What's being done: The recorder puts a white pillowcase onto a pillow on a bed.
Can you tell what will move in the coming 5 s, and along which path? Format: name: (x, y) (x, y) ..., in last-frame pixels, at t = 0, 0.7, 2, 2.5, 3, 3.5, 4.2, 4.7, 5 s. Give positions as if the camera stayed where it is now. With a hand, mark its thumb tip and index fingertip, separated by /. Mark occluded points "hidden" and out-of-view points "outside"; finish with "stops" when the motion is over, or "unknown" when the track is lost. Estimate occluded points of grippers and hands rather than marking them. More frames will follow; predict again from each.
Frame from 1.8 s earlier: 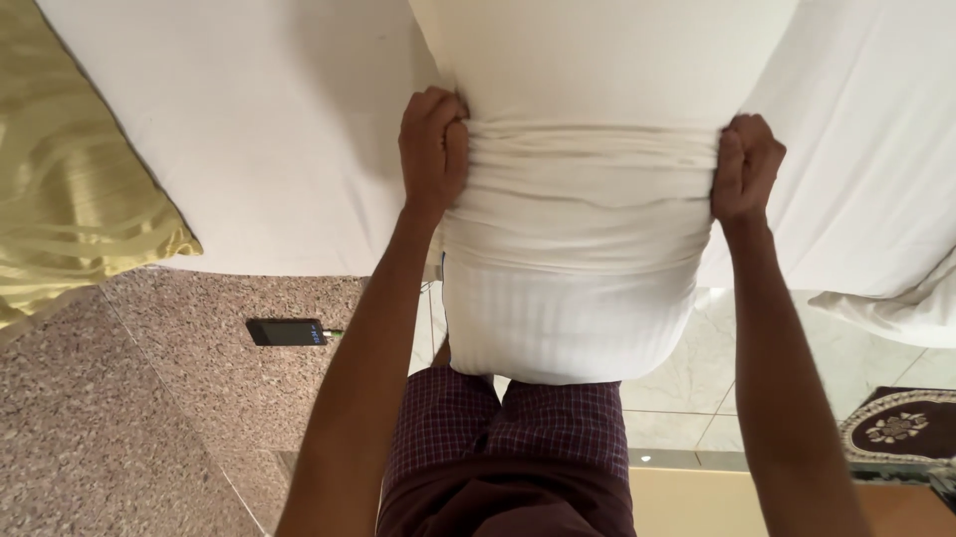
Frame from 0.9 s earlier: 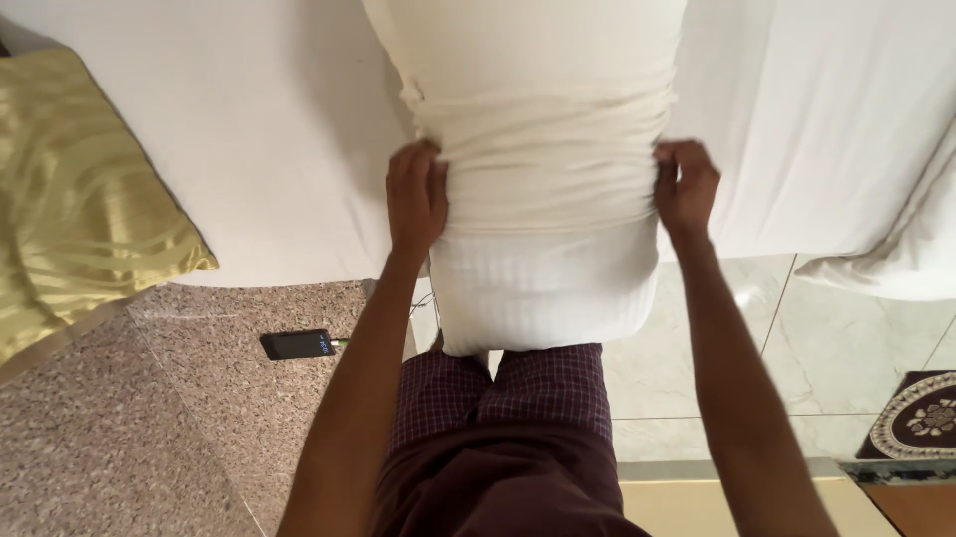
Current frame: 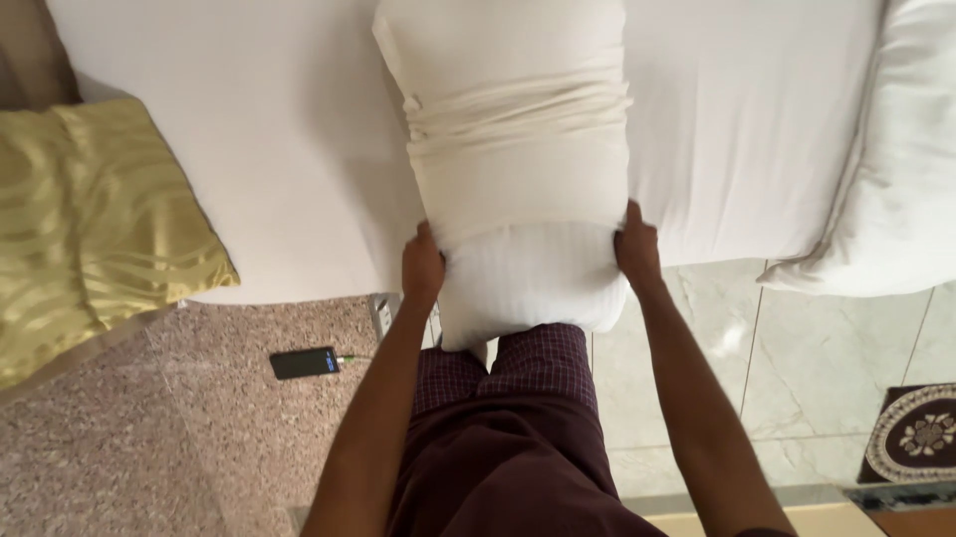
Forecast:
white pillow with blue piping: (530, 276) (558, 218) (491, 243) (579, 347) (555, 210) (504, 298) (425, 228) (416, 225) (485, 162)
white pillowcase: (515, 119) hidden hidden (457, 454) (494, 323) (498, 363) (592, 354) (579, 360) (527, 315)
left hand: (430, 241)/(424, 225) (351, 196)/(339, 175) (136, 243)/(167, 205) (76, 274)/(60, 244) (223, 156)/(227, 138) (656, 471)/(740, 470) (593, 330)/(706, 255) (599, 269)/(678, 172) (428, 283)/(498, 15)
right hand: (623, 229)/(630, 199) (733, 191)/(726, 178) (915, 342)/(889, 276) outside (790, 241)/(784, 216) (732, 295)/(740, 285) (873, 254)/(805, 260) (921, 224)/(844, 229) (853, 237)/(923, 193)

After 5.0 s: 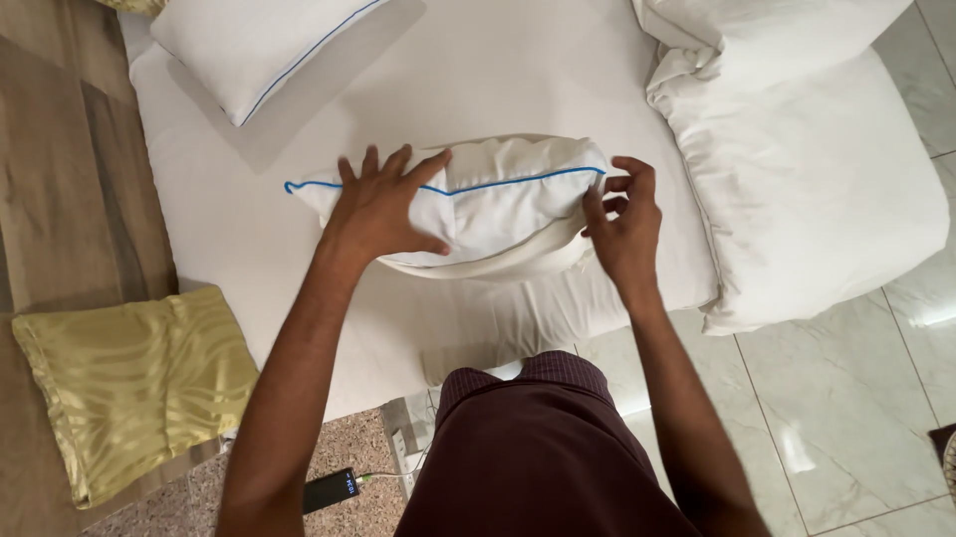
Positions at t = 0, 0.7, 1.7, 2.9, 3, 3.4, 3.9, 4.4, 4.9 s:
white pillow with blue piping: (456, 197) (480, 236) (486, 242) (487, 201) (485, 191) (497, 170) (522, 163) (578, 179) (576, 174)
white pillowcase: (493, 265) (531, 270) (540, 250) (536, 207) (535, 198) (537, 213) (556, 227) (587, 248) (581, 243)
left hand: (445, 256)/(449, 154) (482, 254)/(457, 249) (482, 265)/(455, 257) (501, 231)/(464, 164) (496, 224)/(458, 157) (498, 190)/(458, 133) (515, 210)/(495, 135) (515, 262)/(517, 200) (519, 260)/(520, 204)
right hand: (589, 188)/(607, 170) (552, 150)/(536, 124) (584, 150)/(582, 124) (552, 223)/(539, 209) (549, 246)/(530, 245) (510, 325)/(500, 308) (472, 313)/(463, 300) (511, 295)/(498, 276) (498, 295)/(499, 287)

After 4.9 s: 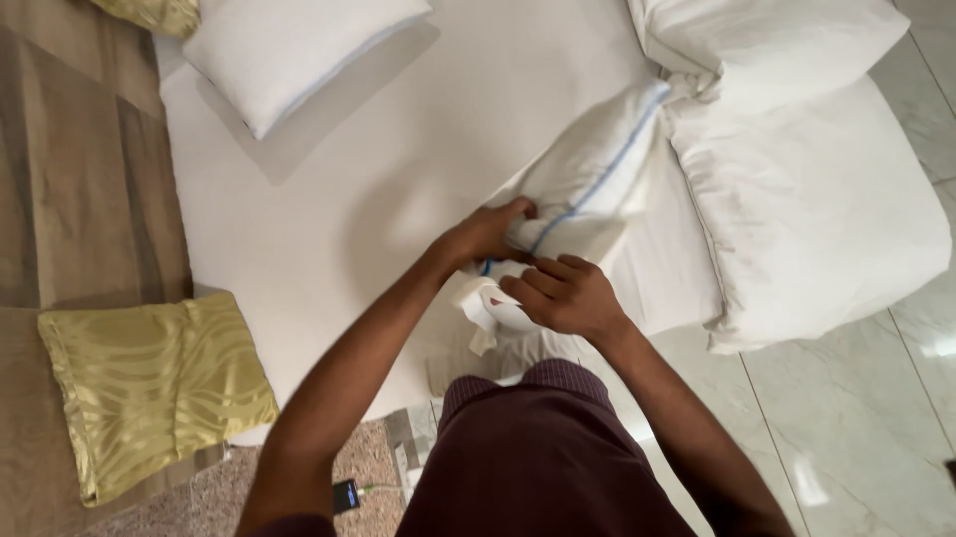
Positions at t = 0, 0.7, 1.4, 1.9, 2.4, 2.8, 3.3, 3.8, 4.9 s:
white pillow with blue piping: (583, 182) (589, 177) (559, 195) (541, 162) (522, 202) (513, 241) (439, 262) (508, 252) (491, 250)
white pillowcase: (590, 242) (544, 273) (567, 273) (529, 256) (522, 274) (527, 290) (496, 263) (523, 284) (524, 278)
left hand: (529, 265)/(529, 211) (486, 287)/(488, 273) (449, 306)/(473, 305) (386, 244)/(405, 241) (528, 222)/(522, 157) (553, 247)/(568, 213) (543, 248)/(546, 236) (497, 273)/(489, 217) (491, 292)/(459, 257)
right hand: (510, 293)/(512, 285) (525, 237)/(534, 229) (618, 138)/(632, 96) (646, 109)/(632, 101) (607, 192)/(594, 182) (617, 196)/(613, 179) (561, 233)/(551, 230) (603, 181)/(602, 195) (587, 205)/(587, 179)

